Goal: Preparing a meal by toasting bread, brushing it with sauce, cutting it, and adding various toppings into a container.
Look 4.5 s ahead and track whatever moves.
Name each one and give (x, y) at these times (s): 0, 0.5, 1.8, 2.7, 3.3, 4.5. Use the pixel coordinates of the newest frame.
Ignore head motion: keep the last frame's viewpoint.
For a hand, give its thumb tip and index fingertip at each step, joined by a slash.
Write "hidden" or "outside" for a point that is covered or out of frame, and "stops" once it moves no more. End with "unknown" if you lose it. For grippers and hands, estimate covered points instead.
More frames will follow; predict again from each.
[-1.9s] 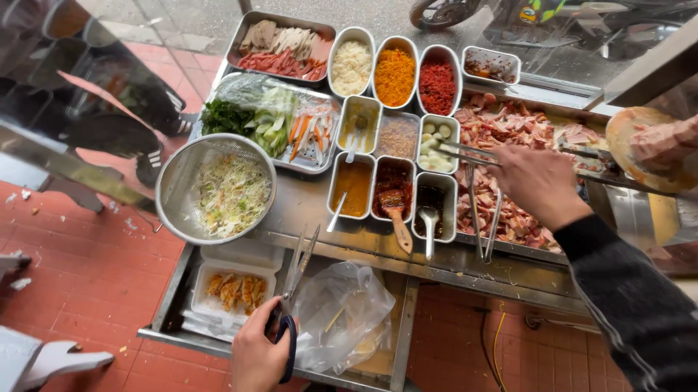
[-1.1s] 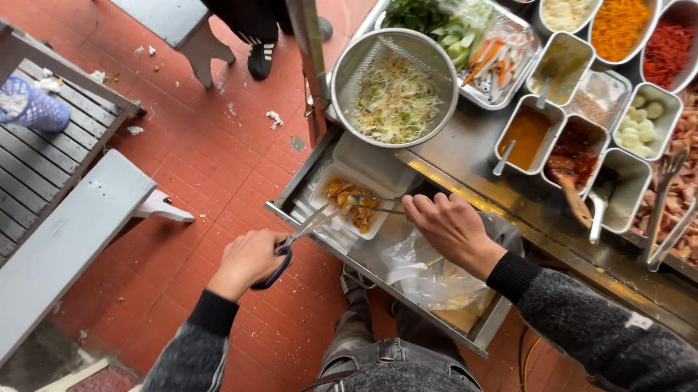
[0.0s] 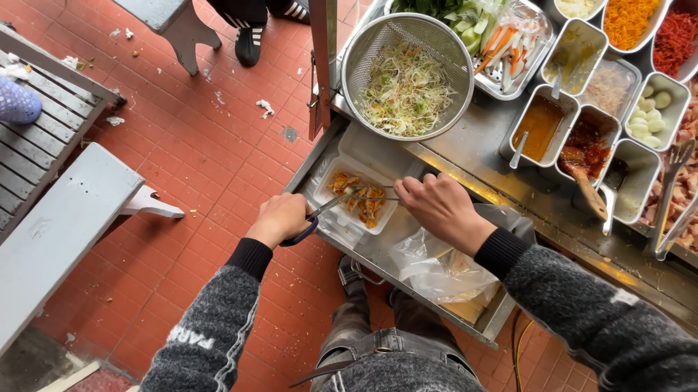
black-handled kitchen scissors: (315, 213) (314, 210) (422, 220) (453, 235) (318, 237) (329, 222)
metal serving tongs: (384, 193) (396, 176) outside outside (481, 174) (414, 206)
peeled quail egg: hidden hidden hidden (665, 126) (430, 156) (370, 205)
left hand: (311, 225)/(307, 225) (312, 224)/(305, 229) (414, 248)/(417, 224) (455, 258)/(444, 236) (321, 265)/(320, 240) (325, 235)/(317, 237)
right hand: (408, 201)/(410, 193) (420, 193)/(419, 179) outside outside (520, 191)/(514, 182) (433, 214)/(434, 203)

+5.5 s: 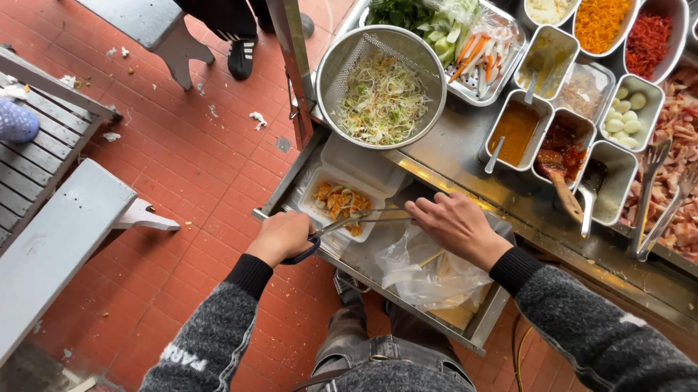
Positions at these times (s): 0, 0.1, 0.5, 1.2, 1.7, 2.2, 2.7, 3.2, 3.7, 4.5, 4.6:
black-handled kitchen scissors: (317, 234) (320, 238) (319, 232) (319, 231) (301, 236) (319, 244) (428, 160) (445, 157) stops
metal serving tongs: (395, 215) (395, 218) (394, 211) (397, 214) (410, 208) (444, 217) (531, 236) (395, 200) (250, 247) (235, 267) (225, 278)
white foam clamshell box: (347, 196) (347, 196) (347, 196) (347, 196) (347, 196) (347, 196) (347, 196) (347, 196) (350, 197) (335, 206) (324, 215)
peeled quail egg: (356, 216) (355, 220) (356, 211) (355, 208) (364, 199) hidden hidden hidden hidden hidden hidden
left hand: (310, 245)/(304, 246) (312, 247)/(306, 246) (321, 246)/(310, 245) (312, 242)/(304, 245) (291, 254)/(288, 258) (311, 259)/(317, 241) (422, 179)/(419, 163) (406, 234)/(410, 222) (257, 263)/(269, 252) (253, 282)/(255, 275) (243, 283)/(253, 295)
right hand: (413, 222)/(416, 210) (412, 222)/(415, 211) (413, 219)/(415, 207) (408, 228)/(413, 210) (422, 230)/(429, 212) (452, 249)/(461, 226) (535, 263)/(507, 268) (413, 231)/(405, 206) (386, 206)/(380, 208) (366, 219)/(360, 223) (360, 230)/(348, 227)

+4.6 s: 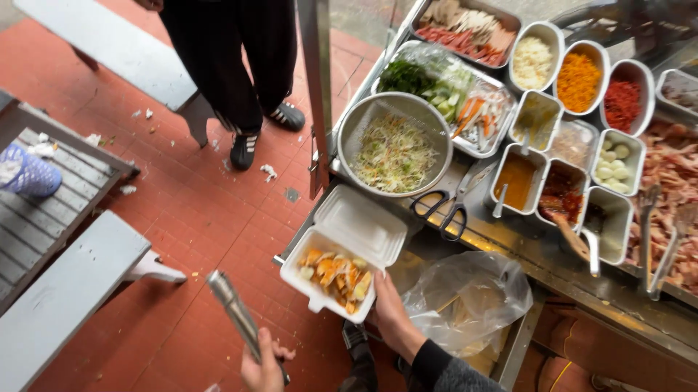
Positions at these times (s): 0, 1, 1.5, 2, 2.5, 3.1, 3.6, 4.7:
metal serving tongs: (244, 324) (342, 307) (347, 265) (471, 153) (510, 90) (528, 70) (566, 112) (508, 79)
white foam clamshell box: (341, 259) (628, 267) (643, 232) (664, 181) (645, 151) (604, 129) (619, 134) (619, 137)
portion of pale meat floss: hidden hidden hidden hidden (531, 74) (556, 57) (585, 130) (575, 133)
left hand: (262, 330)/(271, 343) (354, 296)/(366, 299) (358, 260)/(364, 266) (474, 190)/(452, 172) (507, 103)/(494, 101) (522, 89)/(515, 77) (555, 130)/(557, 101) (498, 95)/(494, 86)
right hand: (378, 273)/(365, 270) outside/(645, 282) outside/(672, 243) outside/(696, 190) outside/(673, 169) (658, 148)/(624, 146) (675, 149)/(637, 144) (675, 156)/(637, 152)

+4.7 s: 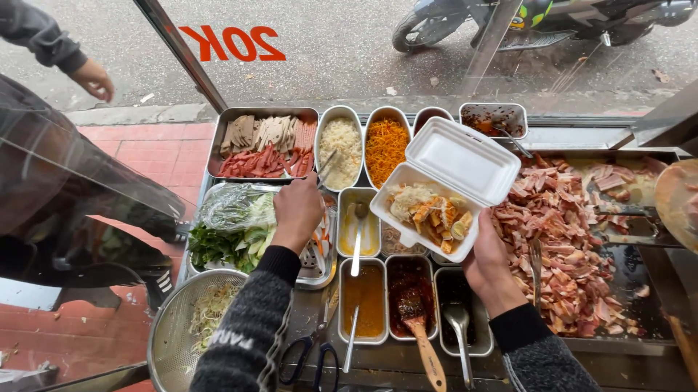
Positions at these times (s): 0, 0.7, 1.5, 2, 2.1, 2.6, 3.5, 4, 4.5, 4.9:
metal serving tongs: (322, 175) (349, 212) (415, 176) (422, 170) (419, 177) (416, 176) (463, 238) (420, 234) (429, 176) (418, 183)
white foam clamshell box: (441, 196) (409, 184) (526, 221) (520, 207) (518, 207) (519, 204) (497, 205) (528, 223) (530, 225) (523, 216)
portion of pale meat floss: (408, 199) (370, 186) (483, 217) (474, 203) (473, 202) (474, 199) (454, 203) (478, 217) (481, 217) (473, 211)
portion of red shredded jerky: hidden hidden (437, 155) (445, 148) (440, 160) (435, 161) (515, 224) (513, 241) (517, 244) (504, 234)
left hand: (318, 196)/(313, 187) (336, 244)/(339, 215) (410, 198)/(396, 183) (410, 199)/(409, 178) (409, 204)/(405, 183) (405, 203)/(403, 187) (442, 268)/(443, 231) (426, 251)/(429, 216) (409, 199)/(414, 185) (414, 207)/(411, 187)
right hand: (490, 206)/(463, 204) (444, 193)/(427, 187) (577, 247)/(546, 238) (568, 235)/(543, 225) (567, 235)/(541, 223) (563, 233)/(544, 221) (549, 231)/(514, 217) (584, 255)/(544, 242) (586, 256)/(546, 247) (573, 243)/(533, 235)

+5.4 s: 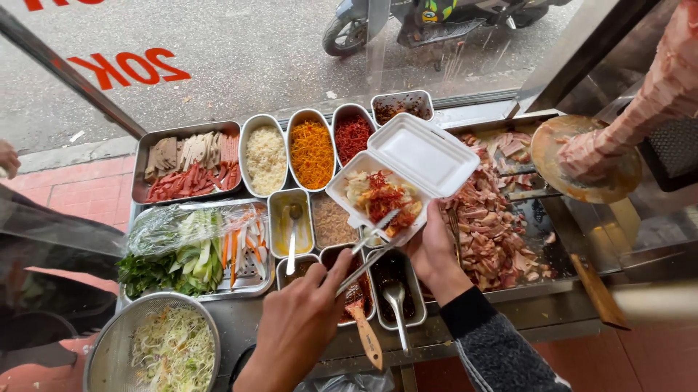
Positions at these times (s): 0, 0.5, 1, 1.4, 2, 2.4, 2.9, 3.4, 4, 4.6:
metal serving tongs: (358, 259) (232, 293) (192, 228) (171, 194) (217, 227) (198, 191) (196, 188) (178, 197) (231, 233) (224, 258)
white foam clamshell box: (396, 183) (369, 182) (317, 175) (296, 165) (285, 177) (307, 171) (302, 165) (302, 169) (291, 183) (340, 190)
portion of pale meat floss: (358, 186) (332, 190) (285, 188) (264, 182) (254, 197) (277, 191) (271, 183) (270, 184) hidden hidden
portion of red shredded jerky: (385, 201) (366, 203) (318, 197) (295, 188) (291, 206) (309, 200) (303, 193) (301, 195) (300, 213) (348, 216)
portion of red sausage strips: hidden hidden (194, 180) (189, 168) (262, 187) (314, 186) (308, 178) (305, 180) (302, 194) (350, 199)
left hand: (343, 291)/(346, 250) (251, 304)/(247, 258) (182, 216)/(171, 212) (167, 217)/(167, 206) (207, 256)/(205, 223) (197, 212)/(189, 208) (194, 211)/(192, 210) (177, 225)/(180, 200) (210, 271)/(212, 230) (221, 284)/(216, 239)
right hand: (437, 199)/(408, 192) (408, 188)/(379, 181) (360, 173)/(340, 178) (335, 167)/(328, 167) (326, 179)/(316, 179) (348, 174)/(336, 177) (342, 171)/(335, 171) (340, 174)/(329, 175) (334, 187)/(313, 187) (386, 191)/(362, 185)

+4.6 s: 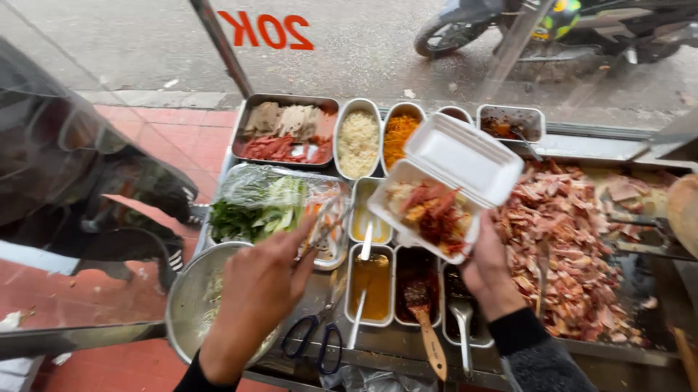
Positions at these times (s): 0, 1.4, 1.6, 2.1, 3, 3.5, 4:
black-handled kitchen scissors: (324, 316) (324, 316) (324, 316) (324, 316) (324, 316) (321, 325) (315, 368)
metal serving tongs: (323, 229) (303, 231) (240, 250) (212, 275) (347, 235) (525, 256) (512, 243)
white foam clamshell box: (441, 193) (385, 183) (370, 179) (309, 153) (310, 160) stops
portion of red shredded jerky: (438, 220) (391, 216) (381, 207) (319, 173) (321, 182) stops
portion of red sausage strips: (444, 204) (397, 196) (381, 188) (315, 158) (318, 166) stops
left hand: (315, 253)/(319, 209) (292, 257)/(294, 216) (238, 286)/(225, 246) (217, 309)/(198, 279) (349, 284)/(327, 241) (325, 363)/(309, 330) outside/(303, 375)
right hand: (489, 206)/(459, 193) (431, 193)/(407, 191) (415, 182)/(402, 178) (346, 149)/(344, 157) (347, 259)/(323, 254) (533, 281)/(534, 275) (532, 259)/(550, 257)

